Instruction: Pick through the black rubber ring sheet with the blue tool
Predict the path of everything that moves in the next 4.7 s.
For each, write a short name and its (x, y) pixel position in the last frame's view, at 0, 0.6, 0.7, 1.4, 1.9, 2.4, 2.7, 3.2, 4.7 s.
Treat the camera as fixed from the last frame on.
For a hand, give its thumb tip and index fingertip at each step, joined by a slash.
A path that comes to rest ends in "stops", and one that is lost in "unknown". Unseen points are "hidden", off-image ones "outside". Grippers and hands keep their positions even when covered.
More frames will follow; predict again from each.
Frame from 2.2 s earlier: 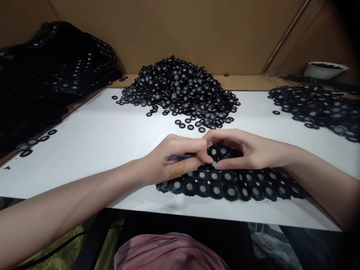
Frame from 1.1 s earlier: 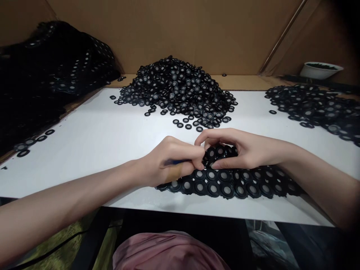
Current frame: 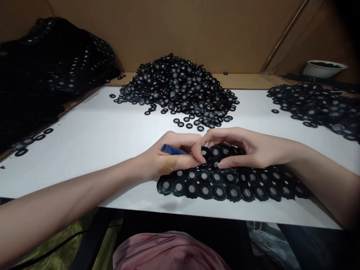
blue cutting tool: (174, 151) (176, 150) (176, 149) (177, 147) (167, 139) (169, 145) (170, 150) (173, 147) (172, 134)
left hand: (199, 163)/(200, 166) (202, 162)/(202, 164) (201, 162)/(203, 164) (205, 159)/(205, 161) (195, 154)/(192, 157) (194, 157)/(193, 162) (194, 159)/(193, 166) (195, 163)/(194, 169) (193, 144)/(190, 142)
right hand: (217, 167)/(201, 149) (215, 162)/(200, 150) (215, 164)/(200, 149) (214, 160)/(198, 148) (213, 160)/(197, 147) (206, 165)/(198, 149) (205, 165)/(198, 149) (205, 166)/(198, 151) (209, 171)/(192, 138)

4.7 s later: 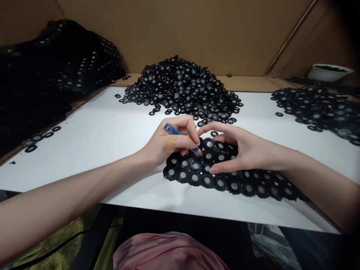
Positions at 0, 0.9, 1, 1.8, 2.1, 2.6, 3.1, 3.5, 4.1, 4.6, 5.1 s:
blue cutting tool: (178, 134) (180, 145) (180, 148) (181, 148) (180, 146) (177, 140) (176, 146) (177, 151) (184, 157) (170, 137) (169, 132)
black rubber ring sheet: (235, 175) (235, 177) (235, 176) (236, 175) (239, 176) (243, 169) (241, 170) (241, 171) (241, 171) (238, 163) (239, 171)
left hand: (197, 145)/(195, 143) (203, 159)/(200, 161) (204, 161)/(200, 164) (202, 166)/(198, 169) (203, 162)/(199, 164) (205, 150)/(202, 152) (205, 159)/(199, 161) (204, 163)/(197, 170) (206, 170)/(202, 176) (200, 154)/(194, 154) (199, 144)/(191, 142)
right hand: (213, 172)/(196, 138) (214, 173)/(197, 137) (215, 173)/(197, 137) (215, 174)/(195, 137) (215, 174)/(194, 134) (215, 170)/(199, 118) (216, 170)/(199, 121) (214, 171)/(199, 123) (214, 172)/(199, 124) (220, 175)/(201, 127) (213, 150)/(207, 151)

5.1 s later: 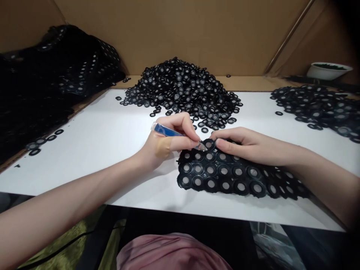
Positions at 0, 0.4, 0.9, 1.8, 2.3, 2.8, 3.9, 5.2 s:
blue cutting tool: (171, 133) (175, 133) (179, 138) (177, 135) (176, 131) (176, 129) (188, 132) (187, 134)
black rubber ring sheet: (241, 170) (243, 172) (243, 173) (245, 172) (245, 172) (245, 172) (248, 174) (250, 175)
left hand: (201, 144)/(193, 142) (199, 140)/(198, 140) (201, 143)/(201, 146) (200, 142)/(200, 144) (197, 142)/(196, 142) (199, 143)/(197, 141) (202, 130)/(197, 128) (202, 135)/(199, 133)

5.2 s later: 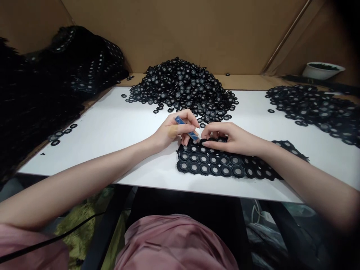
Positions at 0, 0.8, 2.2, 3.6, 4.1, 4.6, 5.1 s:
left hand: (198, 129)/(196, 127) (192, 116)/(190, 115) (200, 124)/(198, 125) (201, 131)/(204, 132) (200, 132)/(202, 132) (198, 133)/(201, 132) (197, 135)/(198, 134)

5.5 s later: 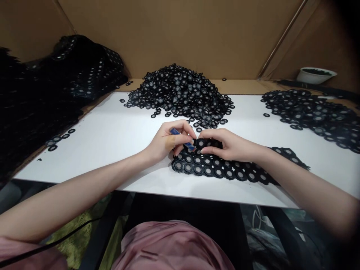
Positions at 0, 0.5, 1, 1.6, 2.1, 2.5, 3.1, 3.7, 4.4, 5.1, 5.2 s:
blue cutting tool: (182, 139) (183, 135) (183, 136) (180, 135) (170, 127) (178, 138) (178, 137) (177, 137) (180, 145) stops
left hand: (192, 139)/(194, 137) (195, 131)/(194, 130) (198, 133)/(197, 131) (198, 141)/(200, 134) (185, 129)/(185, 123) (196, 147)/(199, 145) (198, 147)/(200, 146) (198, 147)/(199, 146) (200, 155)/(201, 158) (200, 150)/(202, 156) (200, 151)/(201, 157)
right hand: (201, 151)/(201, 149) (200, 164)/(194, 140) (200, 162)/(193, 139) (200, 161)/(193, 142) (200, 161)/(196, 143) (202, 162)/(195, 143) (203, 163)/(197, 144) (204, 164)/(198, 145) (206, 168)/(195, 148) (203, 156)/(203, 140) (202, 156)/(203, 141)

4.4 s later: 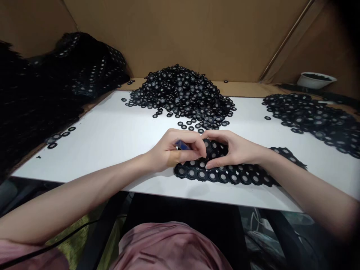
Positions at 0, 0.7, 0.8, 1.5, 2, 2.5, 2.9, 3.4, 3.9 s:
left hand: (204, 156)/(204, 160) (204, 151)/(205, 158) (204, 152)/(204, 159) (200, 151)/(201, 155) (200, 154)/(201, 157) (199, 153)/(201, 156) (199, 151)/(201, 154) (201, 148)/(202, 151) (202, 147)/(206, 150)
right hand: (208, 170)/(198, 149) (205, 158)/(205, 142) (205, 158)/(205, 142) (205, 158)/(204, 146) (205, 159)/(202, 146) (205, 158)/(203, 144) (205, 158)/(202, 141) (202, 167)/(204, 142) (202, 158)/(204, 136)

